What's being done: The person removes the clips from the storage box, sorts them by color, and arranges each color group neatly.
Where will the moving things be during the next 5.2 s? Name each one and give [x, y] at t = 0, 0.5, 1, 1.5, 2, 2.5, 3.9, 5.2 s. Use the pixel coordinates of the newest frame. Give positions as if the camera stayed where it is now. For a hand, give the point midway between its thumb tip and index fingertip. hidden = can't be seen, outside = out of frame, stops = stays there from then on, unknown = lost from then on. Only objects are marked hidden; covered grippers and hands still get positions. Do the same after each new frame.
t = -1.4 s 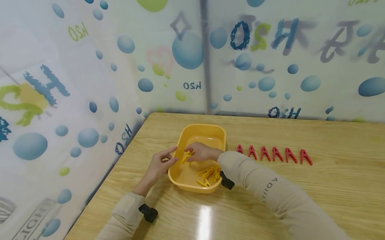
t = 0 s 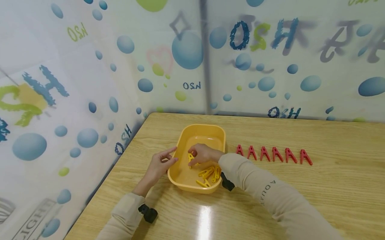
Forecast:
yellow clothespin: [191, 159] [192, 158] [193, 159] [205, 147] [237, 135] [255, 159] [254, 174] [254, 174]
right hand: [185, 158] [186, 159] [187, 156] [199, 143] [232, 131] [250, 154] [248, 168] [238, 155]

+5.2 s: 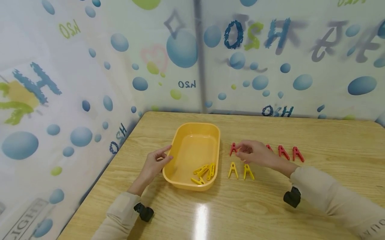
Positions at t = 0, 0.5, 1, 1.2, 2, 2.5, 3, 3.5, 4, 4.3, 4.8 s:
yellow clothespin: [201, 170] [201, 170] [201, 170] [200, 170] [197, 171] [193, 164] [191, 166] [190, 165] [190, 160] [202, 150] [246, 151]
right hand: [232, 153] [200, 152] [187, 165] [186, 170] [191, 173] [184, 165] [185, 166] [184, 166] [184, 161] [197, 151] [240, 152]

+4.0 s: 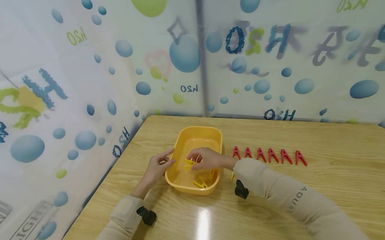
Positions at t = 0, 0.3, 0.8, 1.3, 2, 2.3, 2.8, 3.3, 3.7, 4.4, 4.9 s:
yellow clothespin: [192, 163] [204, 153] [248, 154] [264, 169] [266, 173] [266, 173] [266, 173] [268, 175] [267, 174] [267, 175] [266, 172]
right hand: [186, 165] [200, 154] [242, 155] [258, 171] [259, 175] [265, 171] [267, 171] [266, 169] [264, 171] [262, 172] [264, 167]

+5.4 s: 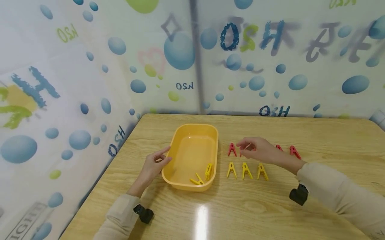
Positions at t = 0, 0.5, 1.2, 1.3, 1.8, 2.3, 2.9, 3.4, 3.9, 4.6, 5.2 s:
yellow clothespin: [197, 181] [197, 181] [197, 181] [197, 181] [198, 181] [195, 178] [191, 176] [191, 175] [188, 165] [209, 142] [254, 142]
right hand: [235, 149] [193, 157] [186, 177] [186, 178] [187, 183] [185, 173] [185, 176] [189, 175] [186, 166] [207, 145] [251, 146]

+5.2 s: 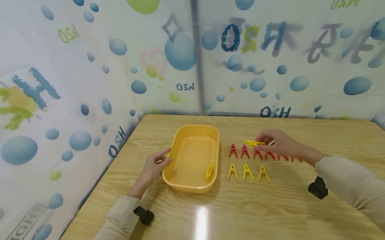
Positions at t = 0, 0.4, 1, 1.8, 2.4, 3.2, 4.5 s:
yellow clothespin: [255, 143] [272, 158] [277, 167] [276, 170] stops
right hand: [253, 147] [270, 162] [273, 171] [275, 169] [276, 174] [250, 156] [199, 173]

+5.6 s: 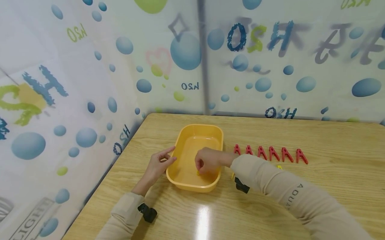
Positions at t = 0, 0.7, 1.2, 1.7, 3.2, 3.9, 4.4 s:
yellow clothespin: [200, 170] [197, 165] [196, 165] [193, 167] [197, 158] [231, 150] [270, 151]
right hand: [197, 172] [193, 161] [191, 163] [187, 166] [192, 157] [225, 147] [264, 149]

